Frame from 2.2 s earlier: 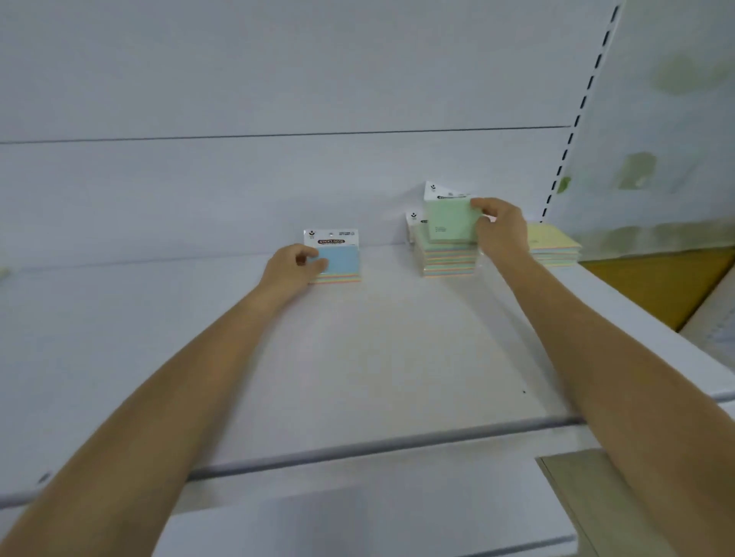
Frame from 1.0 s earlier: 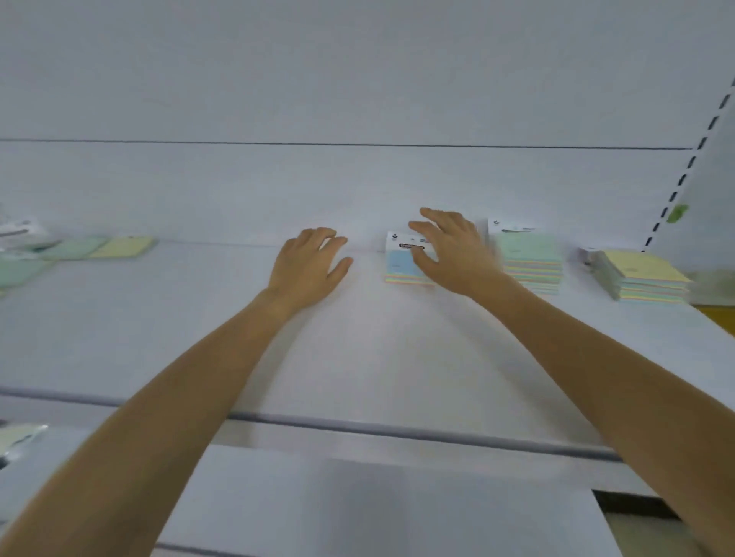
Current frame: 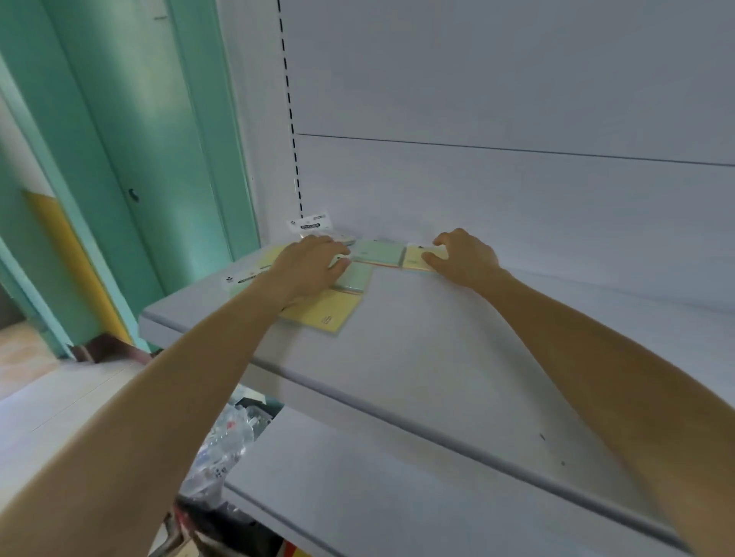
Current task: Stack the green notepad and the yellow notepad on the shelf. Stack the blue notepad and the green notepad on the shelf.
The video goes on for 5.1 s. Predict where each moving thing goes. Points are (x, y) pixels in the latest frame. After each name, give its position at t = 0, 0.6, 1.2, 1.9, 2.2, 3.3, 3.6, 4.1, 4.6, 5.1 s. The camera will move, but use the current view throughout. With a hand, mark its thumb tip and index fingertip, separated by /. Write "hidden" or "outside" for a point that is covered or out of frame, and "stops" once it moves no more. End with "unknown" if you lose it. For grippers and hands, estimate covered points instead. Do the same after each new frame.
green notepad: (377, 253) (383, 251) (391, 251) (544, 270) outside outside outside outside stops
yellow notepad: (420, 257) (423, 259) (439, 273) (687, 307) outside outside outside outside outside outside
left hand: (345, 257)/(346, 251) (381, 252)/(373, 234) (380, 249)/(397, 223) (518, 262)/(538, 235) outside outside outside outside outside outside/(688, 341)
right hand: (425, 255)/(435, 244) (410, 260)/(433, 248) (455, 266)/(441, 255) outside outside outside outside outside outside outside

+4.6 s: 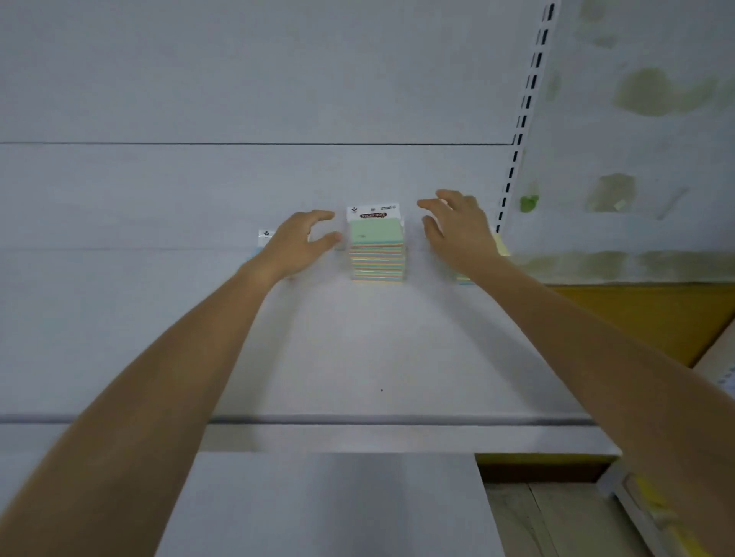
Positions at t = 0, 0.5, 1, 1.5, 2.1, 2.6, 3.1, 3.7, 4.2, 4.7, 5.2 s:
blue notepad: outside outside outside outside hidden hidden outside outside (60, 269) (230, 244) (261, 248)
green notepad: outside outside outside outside outside outside outside outside (121, 314) (318, 304) (372, 201)
left hand: (340, 232)/(333, 212) (0, 304)/(19, 277) outside outside outside outside outside outside (58, 273)/(80, 235) (225, 249)/(232, 227) (249, 251)/(256, 242)
right hand: (431, 219)/(423, 203) (80, 245)/(85, 221) outside outside outside outside outside outside (117, 325)/(153, 295) (335, 317)/(351, 286) (392, 217)/(397, 191)

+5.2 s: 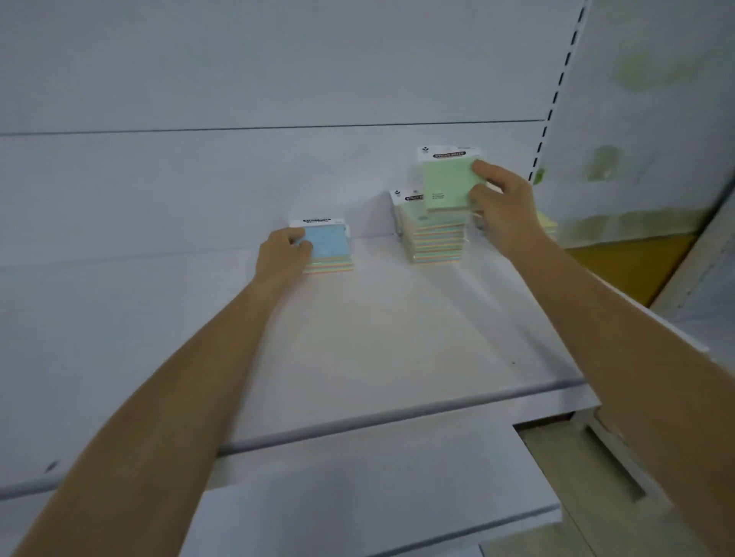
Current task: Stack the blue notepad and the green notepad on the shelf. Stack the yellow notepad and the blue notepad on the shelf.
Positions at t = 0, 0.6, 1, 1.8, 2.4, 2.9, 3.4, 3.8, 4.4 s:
blue notepad: (325, 240) (336, 240) (346, 240) (278, 252) stops
green notepad: (450, 181) (427, 202) stops
left hand: (304, 244)/(302, 235) (318, 249)/(310, 240) (318, 241)/(307, 233) outside outside outside outside outside outside
right hand: (472, 195)/(467, 170) (456, 205)/(446, 198) (459, 184)/(453, 168) outside outside outside outside outside outside

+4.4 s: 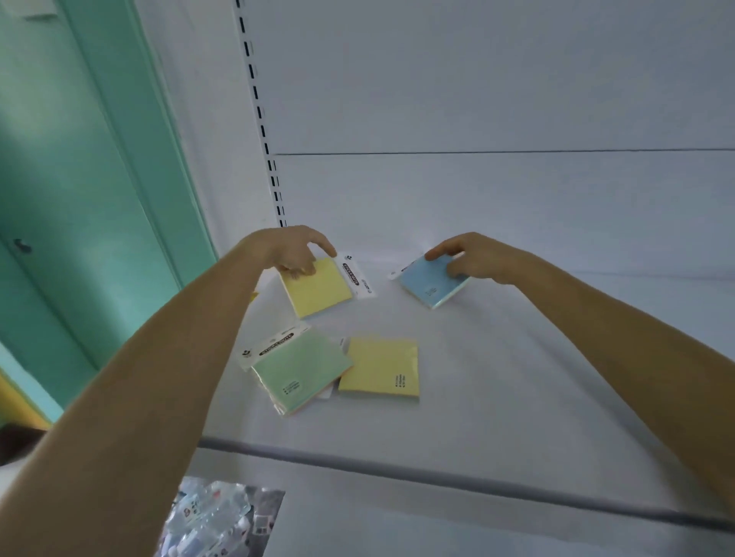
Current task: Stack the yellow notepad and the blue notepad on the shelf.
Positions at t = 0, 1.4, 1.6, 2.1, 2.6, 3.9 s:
yellow notepad: (320, 286) outside outside outside outside outside
blue notepad: (431, 279) outside outside outside hidden outside
left hand: (312, 272)/(336, 257) outside outside outside outside outside
right hand: (454, 268)/(427, 258) outside outside outside outside outside

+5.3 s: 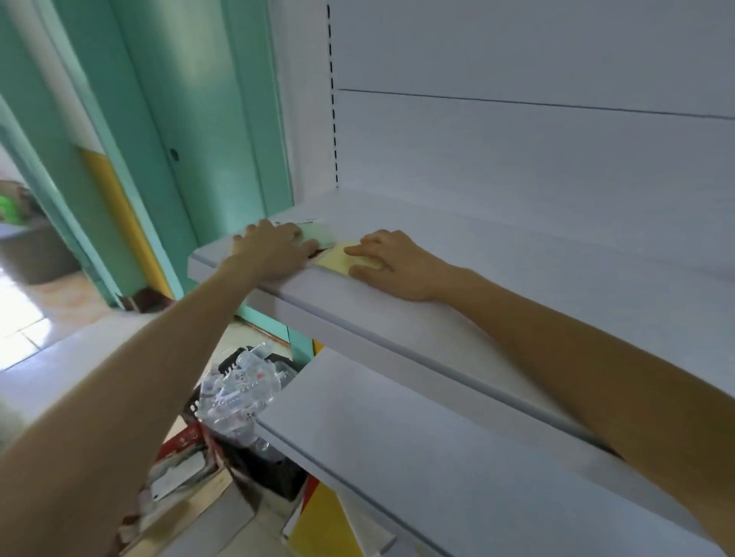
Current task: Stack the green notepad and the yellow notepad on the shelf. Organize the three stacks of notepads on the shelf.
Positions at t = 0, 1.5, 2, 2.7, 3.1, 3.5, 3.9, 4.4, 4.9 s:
green notepad: (312, 234) (417, 206) (591, 243) outside outside outside outside outside outside
yellow notepad: (342, 260) (503, 233) outside outside hidden hidden outside outside outside
left hand: (313, 243)/(296, 236) (388, 213)/(410, 184) (550, 250)/(582, 210) outside outside outside outside outside outside
right hand: (353, 271)/(347, 252) (525, 254)/(509, 217) outside unknown

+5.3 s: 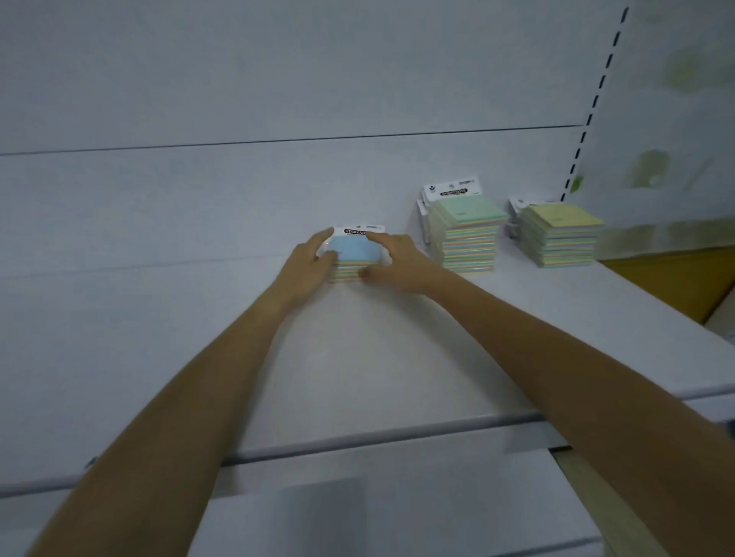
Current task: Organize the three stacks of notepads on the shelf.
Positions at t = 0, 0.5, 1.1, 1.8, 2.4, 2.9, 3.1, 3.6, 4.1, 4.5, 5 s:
blue notepad: (355, 246) (356, 245) (354, 245) (352, 246) (349, 245) (335, 246) stops
left hand: (333, 252)/(331, 229) (341, 268)/(339, 246) (335, 274)/(335, 249) (333, 278)/(330, 249) (331, 268)/(326, 251) (412, 216)/(399, 186) (468, 215)/(446, 194) (467, 211)/(435, 199) (462, 217)/(452, 215) (463, 270)/(447, 247) (464, 222)/(451, 223)
right hand: (359, 274)/(367, 236) (376, 262)/(377, 241) (378, 266)/(370, 242) (379, 268)/(371, 252) (381, 260)/(380, 247) (479, 179)/(478, 152) (484, 227)/(496, 196) (478, 227)/(495, 198) (483, 242)/(464, 230) (476, 265)/(470, 236) (487, 235)/(488, 209)

